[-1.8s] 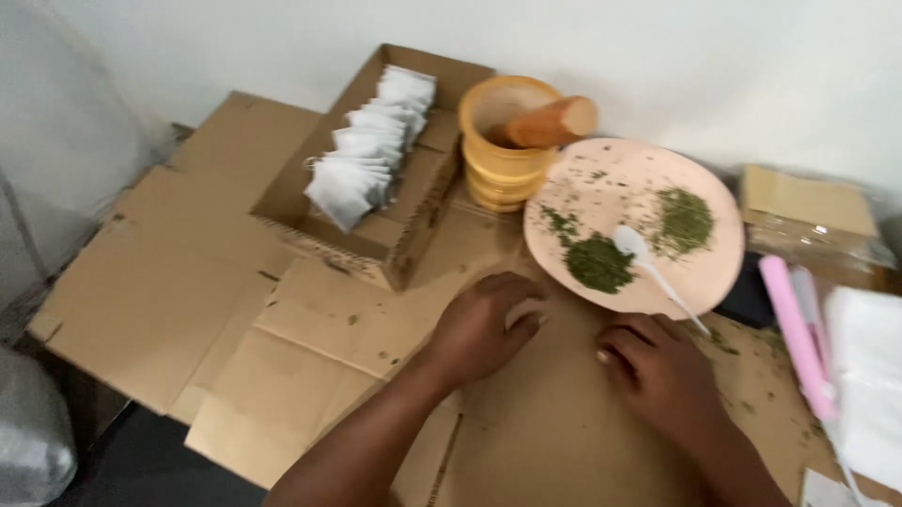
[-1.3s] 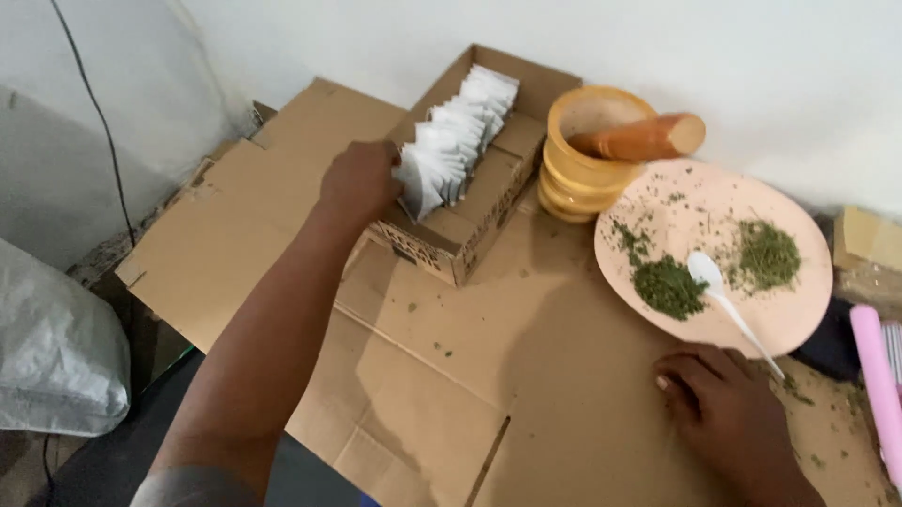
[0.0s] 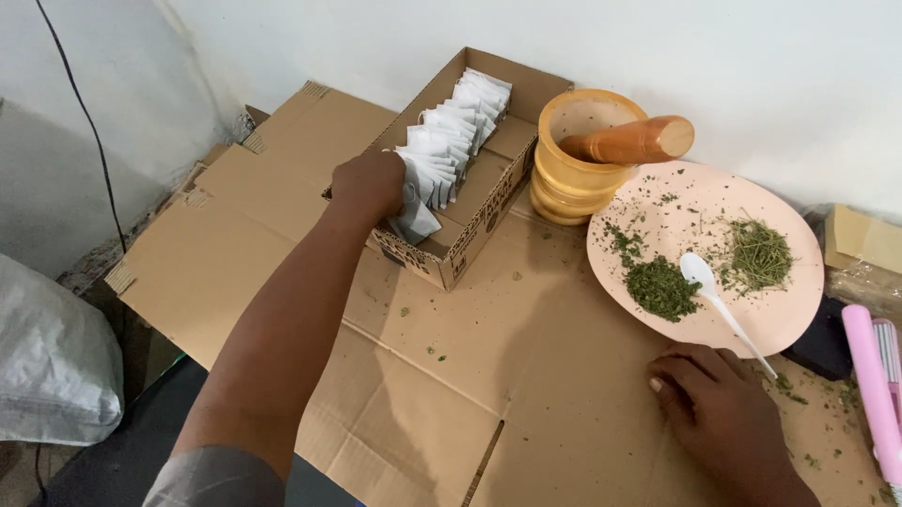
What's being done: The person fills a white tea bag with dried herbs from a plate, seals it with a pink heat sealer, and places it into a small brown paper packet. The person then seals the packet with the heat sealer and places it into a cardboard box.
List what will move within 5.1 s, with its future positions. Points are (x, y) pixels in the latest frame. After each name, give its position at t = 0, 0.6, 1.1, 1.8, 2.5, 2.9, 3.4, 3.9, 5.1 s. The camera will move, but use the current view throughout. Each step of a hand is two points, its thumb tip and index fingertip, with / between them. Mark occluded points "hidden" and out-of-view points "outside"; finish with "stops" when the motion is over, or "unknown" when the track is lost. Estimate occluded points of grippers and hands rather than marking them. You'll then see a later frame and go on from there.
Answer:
white tea bag: (413, 215) (429, 188) (682, 292) (708, 364) (716, 355) (732, 356) (728, 353) (714, 322) (725, 326)
pink heat sealer: (877, 387) (877, 387) (877, 387) (877, 387) (877, 387) (877, 387) (877, 387) outside outside
left hand: (390, 205)/(392, 190) (408, 152)/(412, 151) (576, 257)/(601, 243) (653, 346)/(669, 304) (660, 351)/(663, 330) (664, 346)/(670, 341) (660, 348)/(661, 346) (634, 311)/(634, 311) (649, 339)/(652, 309)
right hand: (659, 381)/(654, 369) (661, 383)/(656, 372) (656, 387)/(656, 379) (683, 369)/(678, 349) (707, 358)/(698, 358) (709, 357)/(699, 357) (709, 355)/(704, 351) (894, 398)/outside (895, 398)/outside

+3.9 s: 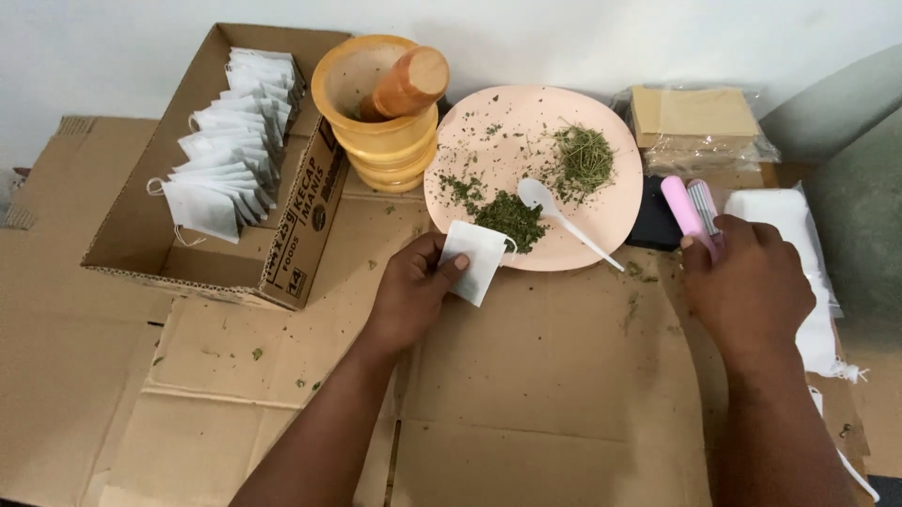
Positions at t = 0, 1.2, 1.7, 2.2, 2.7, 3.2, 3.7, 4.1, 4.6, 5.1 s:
white tea bag: (472, 262) (486, 262) (531, 279) (537, 281) (534, 276) (538, 280) (536, 285) (528, 294) (529, 297) (539, 295)
left hand: (464, 257)/(466, 255) (482, 280)/(480, 248) (518, 297)/(515, 260) (518, 293)/(513, 268) (522, 295)/(520, 268) (508, 290)/(510, 271) (505, 285)/(505, 265) (518, 301)/(518, 272) (521, 301)/(523, 274) (528, 308)/(531, 280)
right hand: (696, 247)/(716, 227) (695, 248)/(720, 218) (554, 288)/(553, 275) (537, 294)/(544, 274) (535, 295)/(542, 271) (540, 280)/(541, 279) (550, 281)/(544, 282) (541, 288)/(537, 283) (538, 293)/(530, 284) (551, 286)/(546, 279)

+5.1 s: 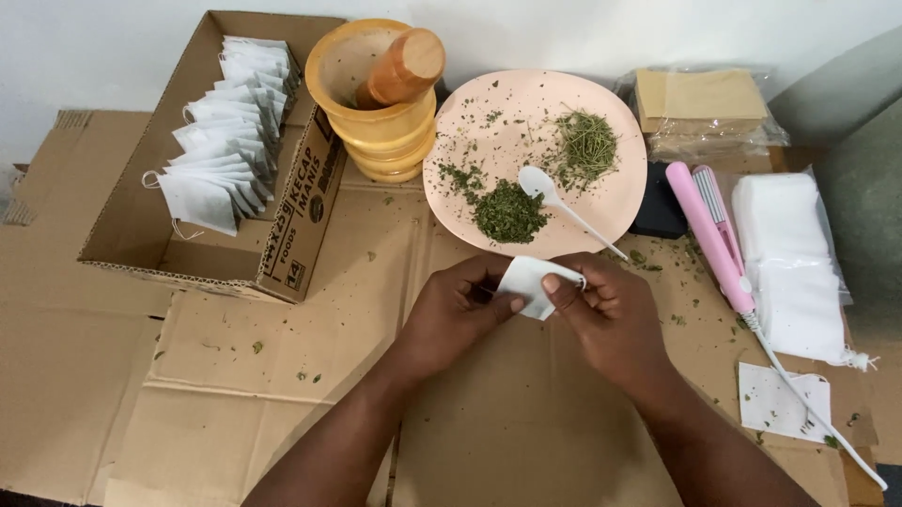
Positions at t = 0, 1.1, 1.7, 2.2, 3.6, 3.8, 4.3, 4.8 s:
white tea bag: (537, 286) (501, 259) (510, 268) (512, 272) (516, 279) stops
pink heat sealer: (712, 235) (721, 228) (621, 259) (588, 271) (575, 273) stops
left hand: (526, 300)/(530, 271) (492, 274)/(493, 256) (501, 284)/(504, 267) (504, 285)/(507, 271) (508, 289)/(512, 273) (509, 290)/(514, 271) (509, 290)/(514, 272) (509, 290)/(509, 280)
right hand: (550, 276)/(545, 270) (715, 252)/(735, 219) (623, 297)/(620, 224) (595, 298)/(590, 241) (583, 299)/(576, 250) stops

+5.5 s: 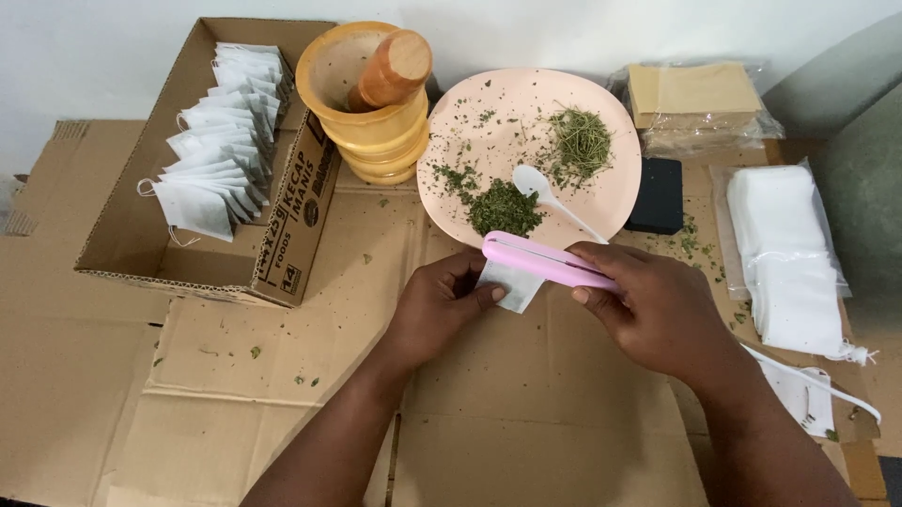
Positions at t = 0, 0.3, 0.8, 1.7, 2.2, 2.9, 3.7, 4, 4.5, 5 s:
left hand: (503, 290)/(505, 277) (504, 289)/(509, 270) (506, 291)/(510, 270) (505, 290)/(510, 271) (504, 290)/(510, 263) (485, 266)/(499, 243) stops

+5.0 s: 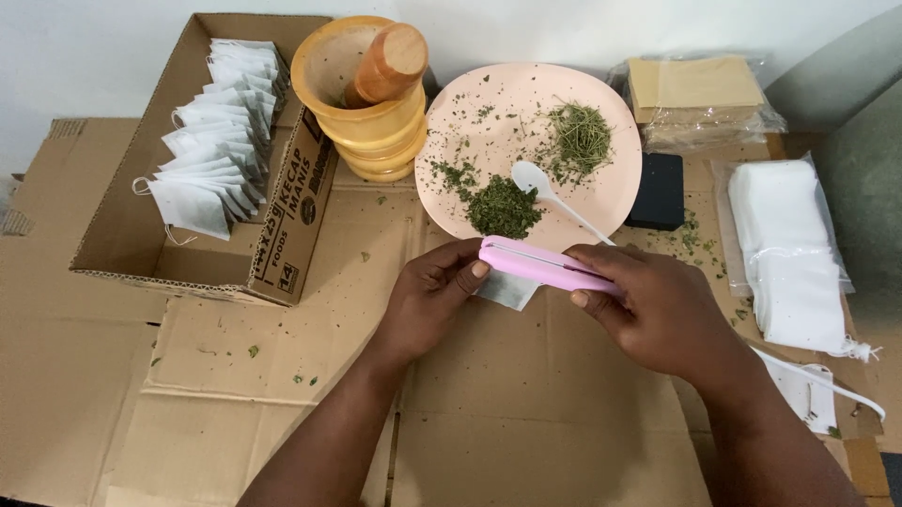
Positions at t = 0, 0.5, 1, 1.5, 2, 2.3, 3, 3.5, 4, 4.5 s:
left hand: (485, 265)/(498, 240) (484, 262)/(499, 243) (484, 265)/(499, 245) (485, 265)/(502, 253) (503, 290)/(510, 261) (503, 289)/(509, 260) (503, 291)/(510, 262) stops

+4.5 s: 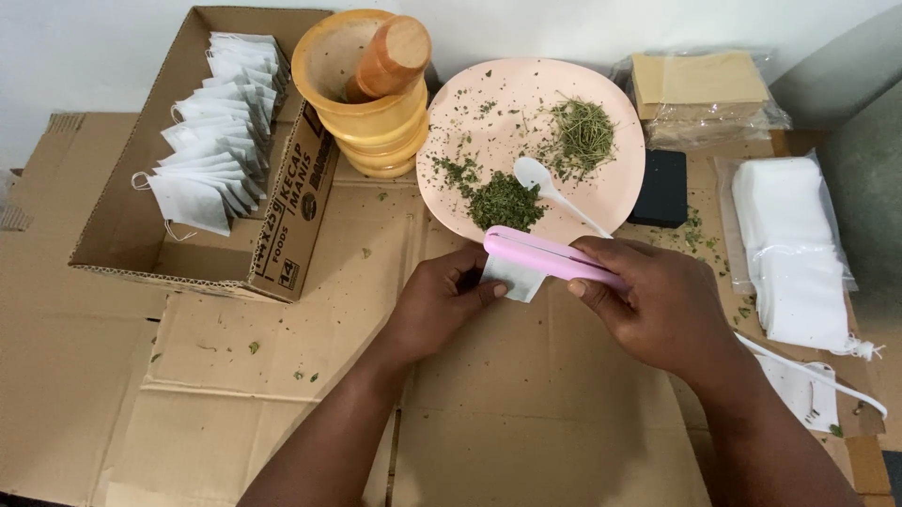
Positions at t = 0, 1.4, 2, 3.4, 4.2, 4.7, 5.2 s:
white tea bag: (514, 273) (517, 270) (499, 264) (480, 236) (474, 222) (471, 220) (460, 220)
pink heat sealer: (572, 263) (721, 212) (714, 213) (728, 156) stops
small brown paper packet: (698, 77) (698, 77) (698, 77) (698, 77) (698, 77) (657, 63) (606, 41)
left hand: (506, 285)/(512, 265) (503, 285)/(510, 261) (490, 283)/(486, 276) (444, 229)/(439, 224) (439, 233)/(439, 225) (438, 227)/(435, 224) (417, 217)/(418, 207)
right hand: (575, 287)/(575, 249) (711, 218)/(727, 221) (702, 215)/(724, 184) (662, 169)/(682, 141) (652, 122)/(656, 116) (636, 90)/(639, 88) (627, 60)/(621, 77)

